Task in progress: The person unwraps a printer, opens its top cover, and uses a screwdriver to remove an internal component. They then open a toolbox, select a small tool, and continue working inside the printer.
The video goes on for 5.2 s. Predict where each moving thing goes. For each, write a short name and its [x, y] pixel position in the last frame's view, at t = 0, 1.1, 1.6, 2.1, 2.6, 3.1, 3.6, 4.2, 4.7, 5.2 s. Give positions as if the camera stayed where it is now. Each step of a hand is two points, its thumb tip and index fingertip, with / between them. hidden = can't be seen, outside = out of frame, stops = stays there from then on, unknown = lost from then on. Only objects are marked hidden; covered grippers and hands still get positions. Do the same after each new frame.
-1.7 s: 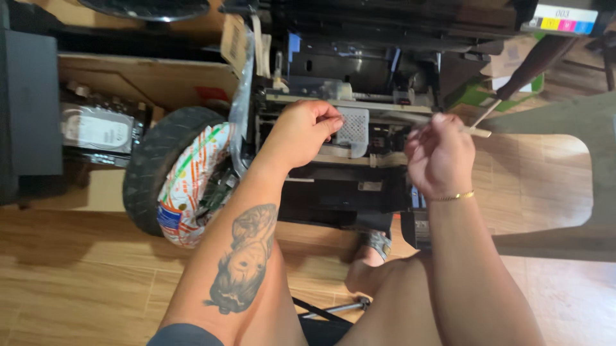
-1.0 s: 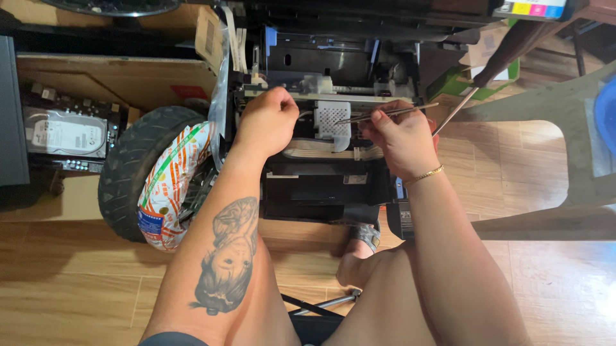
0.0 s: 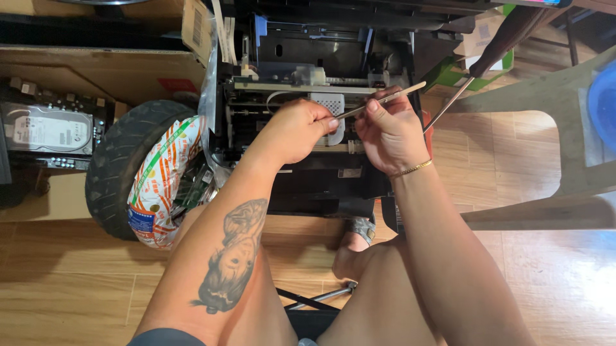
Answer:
metal tweezers: [379, 101] [369, 102] [364, 116] [360, 102] [353, 103] [356, 104] [369, 117] [388, 126] [397, 133] [404, 117]
white perforated plastic cover: [329, 111] [329, 111] [329, 111] [327, 113] [326, 113] [325, 110] [337, 94] [372, 95] [380, 108] [391, 103]
left hand: [337, 123]/[330, 131] [308, 107]/[302, 102] [306, 107]/[302, 101] [313, 120]/[299, 122] [314, 122]/[300, 122] [316, 122]/[306, 124] [324, 103]/[320, 101] [310, 150]/[309, 151] [337, 162]/[337, 159] [363, 179]/[362, 172]
right hand: [373, 103]/[381, 97] [361, 104]/[361, 105] [354, 123]/[353, 117] [346, 113]/[350, 119] [337, 118]/[344, 118] [338, 112]/[341, 116] [358, 92]/[354, 102] [390, 99]/[384, 104] [398, 111]/[390, 113] [407, 112]/[391, 114]

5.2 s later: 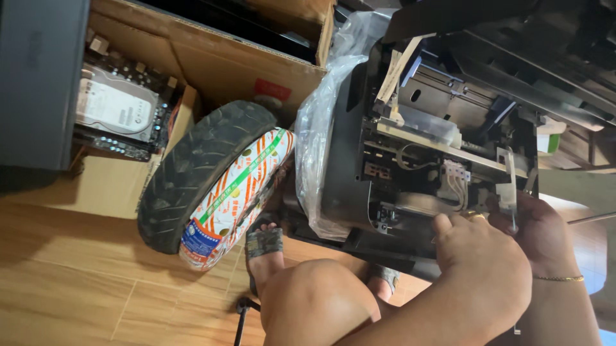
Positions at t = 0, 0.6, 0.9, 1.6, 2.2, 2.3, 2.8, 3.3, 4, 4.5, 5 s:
metal tweezers: [513, 197] [527, 213] [547, 217] [552, 219] [557, 219] [556, 218] [557, 220] [561, 220] [520, 221] [552, 228] outside
white perforated plastic cover: [506, 181] [517, 188] [519, 193] [523, 197] [530, 194] [529, 194] [532, 195] [538, 195] [489, 224] [520, 214] [605, 234]
left hand: [503, 272]/[487, 257] [512, 285]/[498, 281] [482, 257]/[474, 248] [475, 225]/[465, 213] [448, 220]/[452, 194] [453, 221]/[449, 180] [441, 214]/[443, 172] [443, 217]/[447, 202] [449, 213]/[447, 205] [435, 185]/[420, 180] [442, 185]/[423, 182]
right hand: [519, 193]/[497, 190] [538, 199]/[515, 194] [548, 207]/[545, 196] [548, 201]/[533, 193] [557, 197]/[550, 193] [556, 198]/[549, 194] [558, 199]/[551, 196] [564, 199]/[557, 195] [516, 218]/[506, 215] [546, 215]/[536, 214] outside/[607, 210]

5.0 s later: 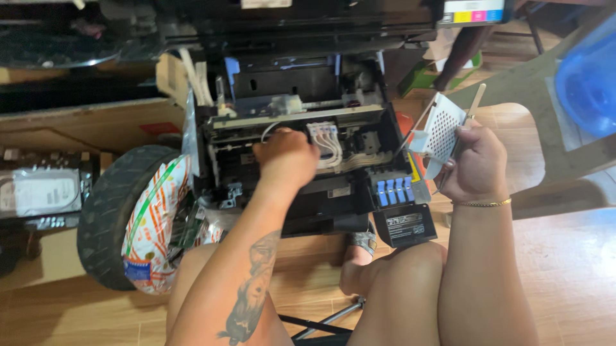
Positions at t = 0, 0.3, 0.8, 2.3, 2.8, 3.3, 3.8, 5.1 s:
metal tweezers: [466, 130] [469, 131] [442, 136] [398, 143] [395, 144] [394, 147] [378, 145] [394, 136]
white perforated plastic cover: [440, 131] [448, 128] [419, 137] [387, 115] [383, 117] [379, 120] [354, 127] [353, 123]
printhead carriage with white ink tubes: [324, 137] [371, 133] [376, 127] hidden hidden hidden hidden hidden
left hand: [311, 147]/[302, 150] [355, 149]/[353, 148] [365, 143]/[362, 141] [341, 190]/[346, 181] [343, 195]/[345, 184] [346, 187]/[340, 177] [337, 197]/[337, 185] [348, 193]/[354, 173]
right hand: [465, 131]/[437, 109] [469, 125]/[441, 105] [441, 131]/[422, 125] [409, 123]/[386, 113] [407, 125]/[390, 113] [401, 130]/[388, 121] [381, 135]/[369, 124] [375, 135]/[367, 124]

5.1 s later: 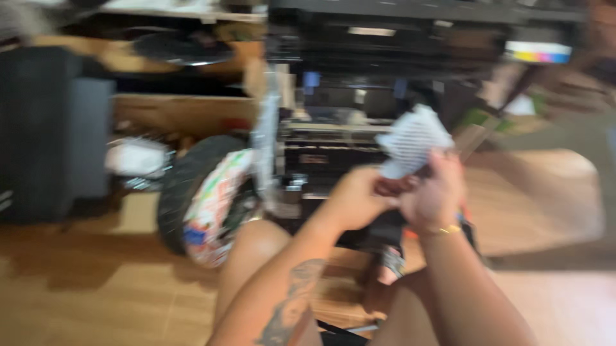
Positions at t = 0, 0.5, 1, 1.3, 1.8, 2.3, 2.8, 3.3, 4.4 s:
metal tweezers: [450, 159] [498, 150] [565, 203] [505, 220] [469, 214] hidden hidden hidden hidden
white perforated plastic cover: [415, 140] [452, 154] [538, 192] [489, 213] [458, 214] [467, 210] hidden hidden hidden
gray toolbox with yellow handle: [456, 200] [456, 200] [456, 200] [456, 200] [456, 200] [452, 190] [477, 187] [600, 258] outside
left hand: [396, 205]/[405, 188] [393, 206]/[398, 176] [451, 222]/[452, 213] [504, 230]/[508, 214] [486, 247]/[482, 229] [492, 246]/[485, 231] [456, 256]/[444, 242] [376, 294]/[375, 262] [329, 338]/[294, 300]
right hand: [433, 155]/[426, 145] [476, 163]/[470, 156] [541, 197]/[543, 199] [494, 211]/[495, 213] [460, 212]/[466, 214] [420, 223]/[449, 206] [456, 218]/[488, 196] [598, 335]/outside outside

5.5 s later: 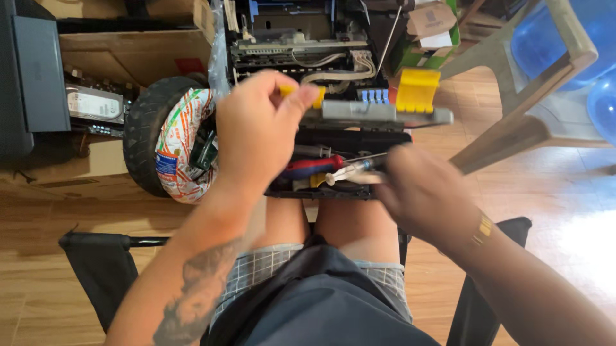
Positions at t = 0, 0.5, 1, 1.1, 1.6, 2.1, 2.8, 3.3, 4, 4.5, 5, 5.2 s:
gray toolbox with yellow handle: [346, 149] [333, 139] [339, 137] [335, 135] [327, 137] [328, 138] [336, 140] [337, 137] [340, 163] [343, 162] [341, 163] [347, 164]
small dark metal tool: hidden hidden hidden hidden hidden hidden hidden [350, 153] [403, 191] [410, 189] [415, 187] [432, 169]
left hand: [313, 90]/[295, 98] [314, 63]/[297, 78] [314, 60]/[299, 73] [315, 61]/[302, 73] [314, 65]/[303, 76] [314, 65]/[304, 77] [314, 64]/[301, 72] [312, 78]/[296, 87] [305, 206]/[292, 191] [298, 208]/[288, 168] [300, 207]/[293, 162] [303, 205]/[299, 161]
right hand: [381, 175]/[398, 169] [345, 170]/[340, 164] [315, 157]/[314, 150] [316, 158]/[316, 150] [369, 171]/[357, 158] [328, 161]/[320, 151] [290, 168]/[289, 154] [350, 162]/[354, 143] [396, 210]/[397, 185] [382, 208]/[406, 162] [385, 209]/[411, 169] [404, 176]/[410, 162]

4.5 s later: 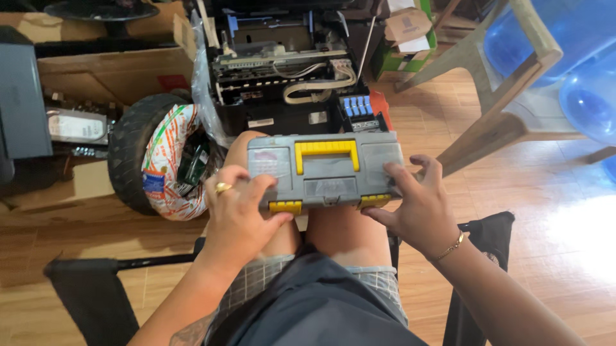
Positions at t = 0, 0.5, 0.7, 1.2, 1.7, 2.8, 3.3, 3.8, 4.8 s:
gray toolbox with yellow handle: [325, 171] [322, 174] [328, 176] [447, 89] [410, 103] [367, 119] [373, 85] stops
small dark metal tool: [394, 192] [401, 190] [415, 171] [434, 144] [445, 127] [393, 120] [386, 65] [365, 49] [333, 42]
left hand: [286, 218]/[273, 180] [288, 217]/[278, 174] [291, 216]/[283, 172] [379, 99]/[387, 55] [356, 80]/[357, 67] [342, 65]/[345, 51] [322, 56]/[318, 52] [327, 39]/[327, 37] [333, 49]/[327, 51]
right hand: [369, 213]/[388, 167] [372, 213]/[395, 173] [389, 180]/[394, 166] [506, 116]/[486, 106] [432, 111]/[432, 110] [387, 113]/[385, 121] [383, 72]/[387, 70] [363, 53]/[356, 52] [338, 42]/[331, 52]

